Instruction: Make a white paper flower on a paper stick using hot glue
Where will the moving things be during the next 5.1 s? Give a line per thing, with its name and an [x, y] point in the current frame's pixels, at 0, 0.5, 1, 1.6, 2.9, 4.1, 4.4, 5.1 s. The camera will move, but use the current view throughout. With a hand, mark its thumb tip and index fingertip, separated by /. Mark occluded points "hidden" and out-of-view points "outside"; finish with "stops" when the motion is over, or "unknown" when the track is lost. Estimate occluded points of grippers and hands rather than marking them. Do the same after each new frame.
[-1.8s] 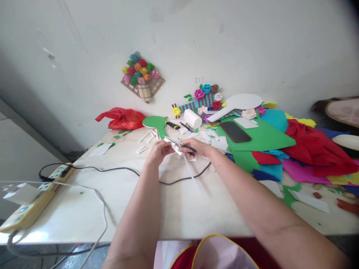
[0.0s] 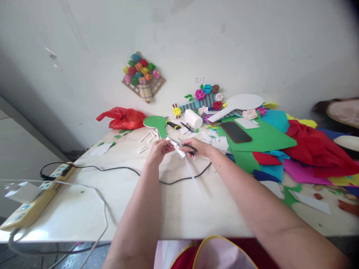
black-handled scissors: [186, 147] [185, 147] [186, 147] [185, 147] [202, 132] [209, 141] stops
white paper piece: [179, 151] [180, 151] [180, 152] [182, 152] [195, 131] [195, 135] stops
right hand: [179, 149]/[185, 153] [179, 150]/[185, 152] [180, 148]/[185, 153] [180, 148]/[184, 152] [196, 133]/[199, 134] [174, 145]/[178, 147] stops

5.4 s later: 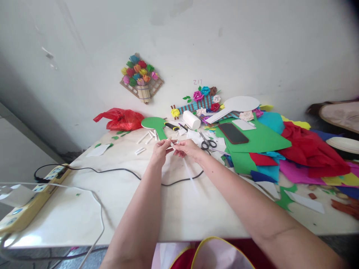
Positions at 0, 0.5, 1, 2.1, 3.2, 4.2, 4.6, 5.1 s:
small rolled white paper tube: [172, 144] [173, 144] [172, 143] [134, 153] [148, 152] stops
white paper piece: [194, 136] [194, 136] [194, 136] [194, 136] [194, 135] [183, 147] [181, 142] [180, 142]
thin wooden stick: hidden [176, 144] [176, 144] [185, 144] hidden hidden hidden hidden
left hand: [170, 139]/[173, 142] [171, 140]/[171, 144] [170, 140]/[169, 143] [150, 149]/[150, 148] [170, 144]/[170, 147] [175, 140]/[178, 143] [176, 142]/[173, 145] [172, 139]/[174, 143]
right hand: [174, 146]/[176, 150] [172, 147]/[175, 151] [172, 149]/[174, 150] [193, 141]/[189, 139] [194, 138]/[195, 137] [184, 142]/[181, 138] [187, 131]/[182, 133] [185, 138]/[186, 136]

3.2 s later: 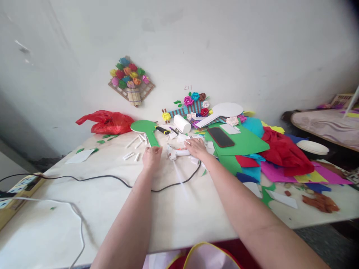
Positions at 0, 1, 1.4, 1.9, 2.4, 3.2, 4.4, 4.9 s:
white paper piece: [185, 139] [173, 152] [171, 147] [170, 147] [166, 143] [170, 161] [155, 148] [153, 145]
left hand: [161, 148]/[160, 151] [166, 144]/[169, 147] [167, 146]/[164, 149] [163, 144]/[165, 148] [162, 145]/[158, 140] [171, 152]/[172, 148] [148, 141]/[147, 143] [147, 144]/[145, 144]
right hand: [185, 142]/[186, 141] [175, 146]/[172, 142] [178, 135]/[173, 137] [176, 142]/[177, 140] [175, 136]/[173, 138] [169, 152]/[167, 148] [171, 145]/[173, 150] [166, 161]/[165, 159]

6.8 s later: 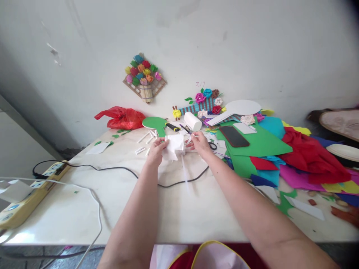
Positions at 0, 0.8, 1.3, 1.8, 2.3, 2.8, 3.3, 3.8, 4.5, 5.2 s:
white paper piece: [174, 145] [181, 149] stops
thin wooden stick: [188, 132] [180, 135] [178, 140] stops
left hand: [169, 141]/[166, 142] [177, 146]/[177, 146] [177, 147]/[176, 148] [177, 147]/[176, 147] [176, 142]/[174, 150] [174, 140]/[173, 147] [174, 139]/[173, 146] [169, 137]/[171, 143] [173, 141]/[173, 146] [174, 141]/[173, 144]
right hand: [191, 135]/[191, 135] [180, 137]/[181, 138] [180, 142]/[183, 142] [180, 144]/[181, 144] [180, 145]/[183, 146] [180, 140]/[181, 142] [178, 142]/[180, 142] [178, 143]/[180, 142] [178, 144]/[181, 144] [179, 142]/[178, 142]

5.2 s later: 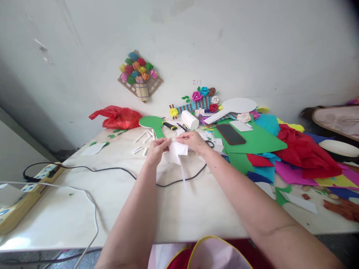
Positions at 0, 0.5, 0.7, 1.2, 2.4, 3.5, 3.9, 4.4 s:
right hand: [176, 141]/[175, 141] [176, 141]/[176, 141] [176, 141]/[174, 139] [175, 140]/[174, 138] [175, 141]/[173, 139] [177, 141]/[181, 145] [180, 142]/[181, 144] [180, 143]/[178, 141]

